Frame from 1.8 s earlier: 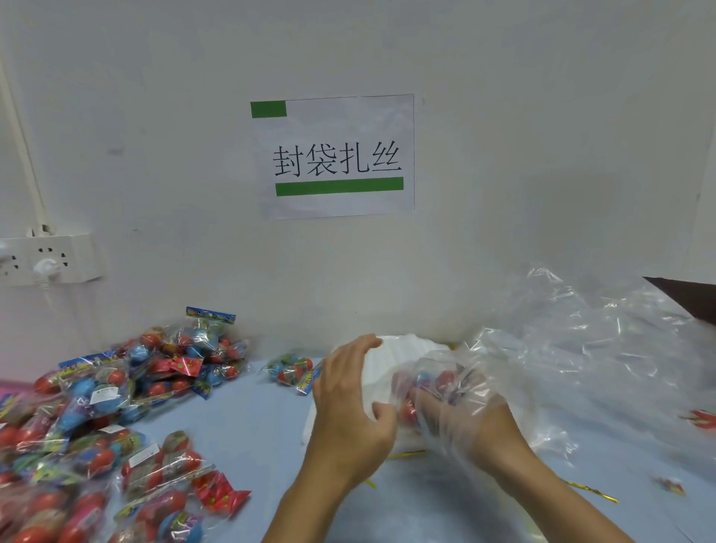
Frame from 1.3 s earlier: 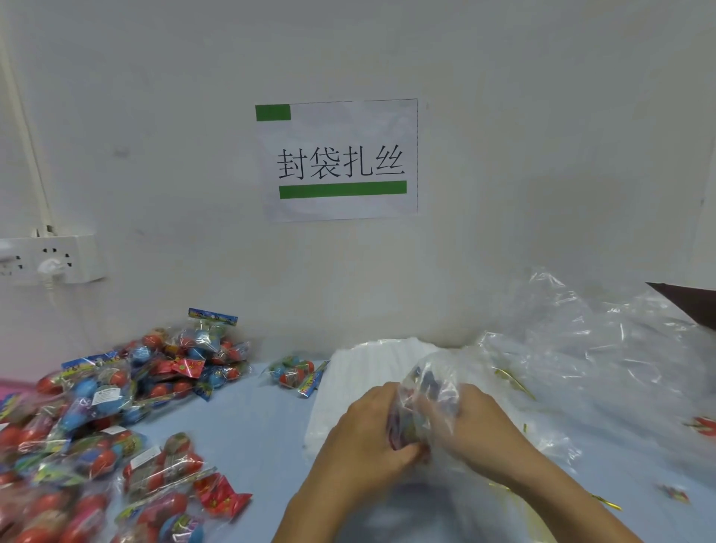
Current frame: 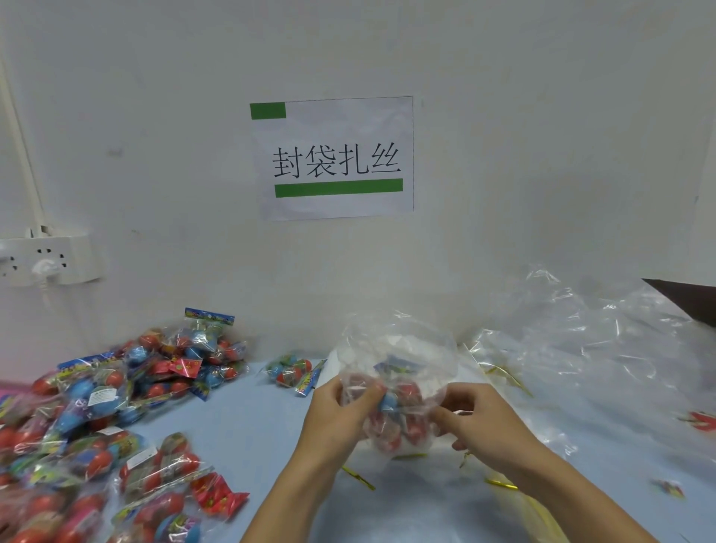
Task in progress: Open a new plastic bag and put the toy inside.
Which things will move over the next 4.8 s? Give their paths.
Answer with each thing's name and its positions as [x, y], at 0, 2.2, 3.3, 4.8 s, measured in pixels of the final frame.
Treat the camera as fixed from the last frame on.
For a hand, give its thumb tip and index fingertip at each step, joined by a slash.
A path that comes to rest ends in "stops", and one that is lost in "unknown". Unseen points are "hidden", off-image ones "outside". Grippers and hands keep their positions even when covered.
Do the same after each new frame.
clear plastic bag: [397, 386] [450, 469] stops
bunch of toy egg packets with blue headers: [396, 409] [458, 469] stops
bunch of toy egg packets with red headers: [177, 496] [177, 496] [394, 356] [360, 391]
left hand: [380, 384]/[380, 387] [320, 389]/[307, 379] [326, 370]/[344, 374] [319, 336]/[343, 332]
right hand: [427, 410]/[426, 420] [381, 400]/[362, 403] [391, 358]/[386, 361] [349, 387]/[347, 381]

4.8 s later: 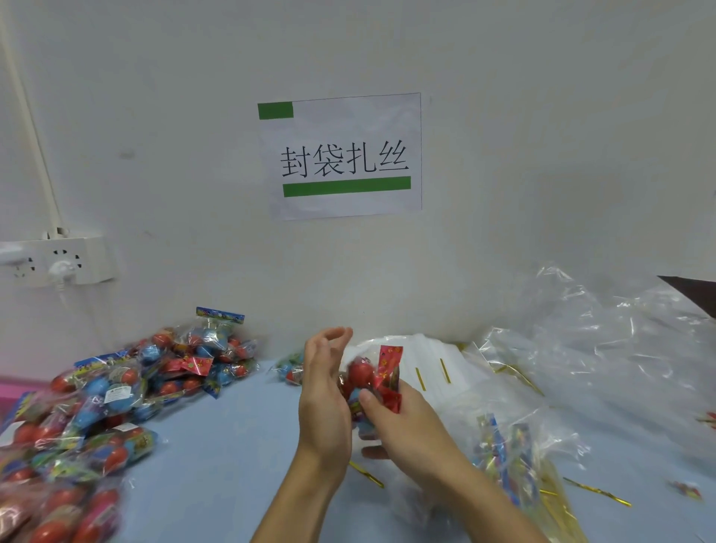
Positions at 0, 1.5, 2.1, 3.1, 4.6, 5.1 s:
clear plastic bag: [487, 465] [487, 465] [487, 465] [487, 465] [486, 475] [400, 460]
bunch of toy egg packets with blue headers: [492, 465] [492, 465] [492, 465] [492, 465] [492, 465] [397, 485]
bunch of toy egg packets with red headers: [369, 390] [373, 387] [369, 389] [381, 392] [495, 310] [486, 327]
left hand: [328, 336]/[352, 331] [350, 347]/[361, 364] [342, 349]/[359, 355] [354, 346]/[371, 369] [463, 472]/[450, 419] [339, 373]/[348, 381]
right hand: [359, 386]/[356, 380] [378, 370]/[385, 365] [367, 382]/[373, 369] [368, 375]/[355, 372] [510, 269]/[497, 283] [493, 281]/[483, 297]

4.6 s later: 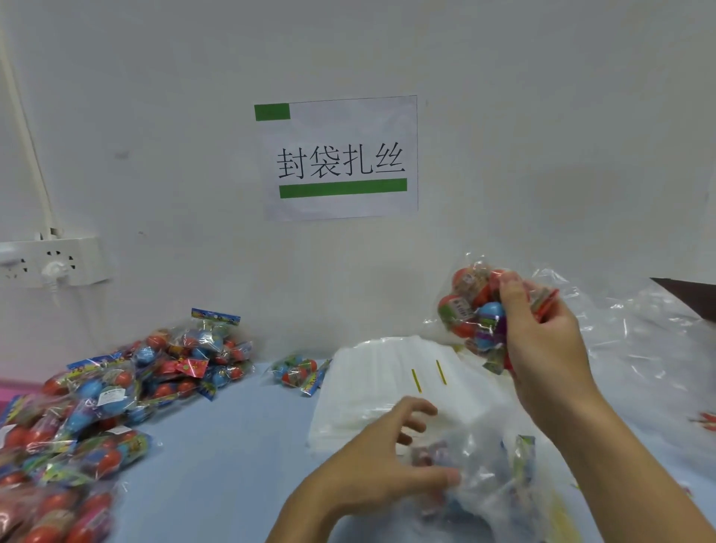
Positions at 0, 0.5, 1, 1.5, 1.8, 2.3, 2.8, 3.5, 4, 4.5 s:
clear plastic bag: [481, 476] [395, 462] [393, 476] [369, 465] [379, 467] [404, 461] [398, 451] [393, 448] [405, 465] [394, 429]
bunch of toy egg packets with blue headers: [475, 487] [393, 487] [386, 490] [368, 483] [375, 481] [397, 474] [394, 467] [389, 463] [402, 475] [390, 460]
bunch of toy egg packets with red headers: [490, 311] [481, 328] [445, 348] [429, 422] [437, 435] [423, 385] [413, 392] [419, 378] [420, 393] [406, 392]
left hand: [458, 474]/[446, 421] [335, 374]/[344, 383] [397, 426]/[394, 413] [370, 364]/[368, 384] [393, 380]/[383, 359] [390, 409]/[384, 378] [354, 384]/[364, 368] [360, 370]/[367, 365] [401, 383]/[413, 383] [387, 363]/[399, 349]
right hand: [505, 271]/[492, 284] [488, 283]/[478, 298] [454, 310]/[439, 318] [386, 363]/[389, 395] [401, 382]/[414, 409] [425, 350]/[416, 374] [416, 347]/[421, 366] [400, 349]/[416, 353] [398, 398]/[409, 399] [387, 366]/[381, 385]

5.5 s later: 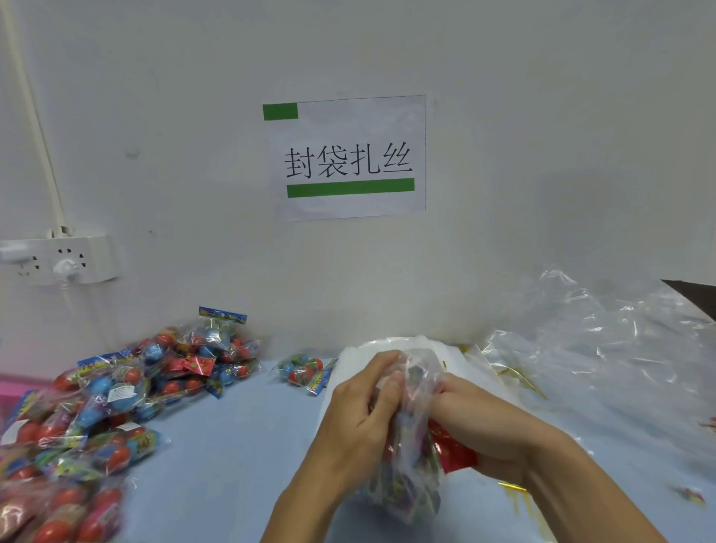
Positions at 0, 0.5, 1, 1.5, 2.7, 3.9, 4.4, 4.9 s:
clear plastic bag: [408, 442] [404, 444] [421, 419] [425, 409] [412, 433] [396, 419] [374, 413] [396, 413]
bunch of toy egg packets with blue headers: [403, 484] [398, 488] [413, 460] [419, 448] [414, 463] [407, 465] [386, 458] [404, 456]
bunch of toy egg packets with red headers: [425, 431] [413, 421] [424, 391] [422, 386] [407, 410] [370, 442] [343, 435] [365, 430]
left hand: [396, 370]/[412, 357] [386, 362]/[410, 359] [385, 357]/[389, 338] [389, 368]/[384, 366] [380, 376]/[396, 382] [326, 343]/[356, 351] [297, 344]/[328, 344] [362, 352]/[365, 363]
right hand: [393, 402]/[374, 416] [372, 403]/[362, 422] [402, 361]/[387, 372] [409, 365]/[395, 380] [399, 373]/[411, 400] [469, 305]/[468, 312] [435, 460]/[420, 375] [416, 395]/[419, 373]

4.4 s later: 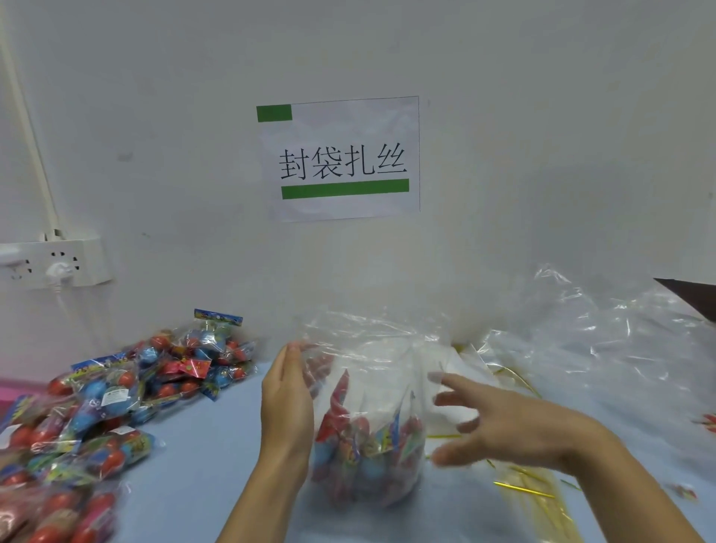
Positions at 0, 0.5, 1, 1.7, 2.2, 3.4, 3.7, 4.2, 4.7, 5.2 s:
clear plastic bag: [369, 414] [391, 414] [396, 419] [401, 424] [394, 428] [404, 442] [401, 443] [395, 443] [401, 448] [397, 453]
bunch of toy egg packets with blue headers: [380, 459] [399, 456] [396, 470] [403, 471] [393, 487] [409, 476] [408, 477] [400, 476] [404, 481] [404, 486]
bunch of toy egg packets with red headers: [338, 437] [359, 431] [366, 419] [384, 430] [379, 433] [378, 431] [377, 443] [367, 435] [374, 431] [373, 425]
left hand: [292, 345]/[323, 345] [356, 353]/[359, 364] [387, 378]/[386, 377] [390, 372]/[394, 366] [391, 386]/[403, 378] [418, 399]/[390, 347] [391, 370]/[396, 377] [368, 343]/[376, 359] [373, 369]/[384, 358] [362, 365]/[386, 385]
right hand: [429, 460]/[415, 376] [411, 395]/[414, 373] [381, 436]/[385, 393] [379, 438]/[377, 406] [364, 457]/[353, 421] [420, 350]/[417, 379] [424, 377]/[398, 390] [419, 388]/[434, 422] [406, 394]/[370, 400] [391, 398]/[365, 385]

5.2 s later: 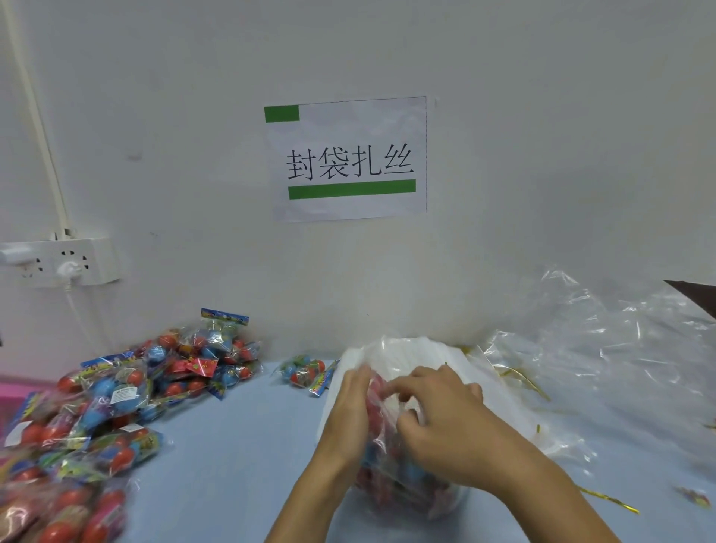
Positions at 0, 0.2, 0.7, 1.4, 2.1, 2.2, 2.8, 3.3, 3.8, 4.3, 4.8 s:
clear plastic bag: [405, 453] [405, 459] [412, 459] [417, 453] [416, 452] [416, 451] [422, 441] [422, 444] [412, 446] [416, 447] [410, 447]
bunch of toy egg packets with blue headers: [412, 487] [414, 492] [419, 498] [426, 490] [425, 489] [424, 488] [427, 478] [425, 489] [419, 482] [419, 488] [416, 480]
bunch of toy egg packets with red headers: [380, 425] [382, 431] [385, 442] [392, 447] [397, 455] [399, 451] [404, 445] [409, 444] [391, 437] [400, 440] [389, 436]
left hand: [369, 365]/[394, 386] [378, 368]/[407, 377] [384, 370]/[420, 376] [364, 407]/[388, 428] [388, 413]/[415, 426] [385, 417]/[404, 436] [372, 401]/[387, 425] [401, 389]/[421, 400] [369, 383]/[383, 402] [372, 384]/[387, 404] [354, 376]/[376, 392]
right hand: [399, 398]/[373, 385] [392, 415]/[383, 424] [399, 431]/[387, 446] [420, 412]/[405, 426] [420, 407]/[395, 419] [427, 402]/[404, 420] [461, 375]/[442, 397] [431, 408]/[455, 430] [432, 364]/[452, 400] [442, 400]/[459, 415] [435, 377]/[445, 413]

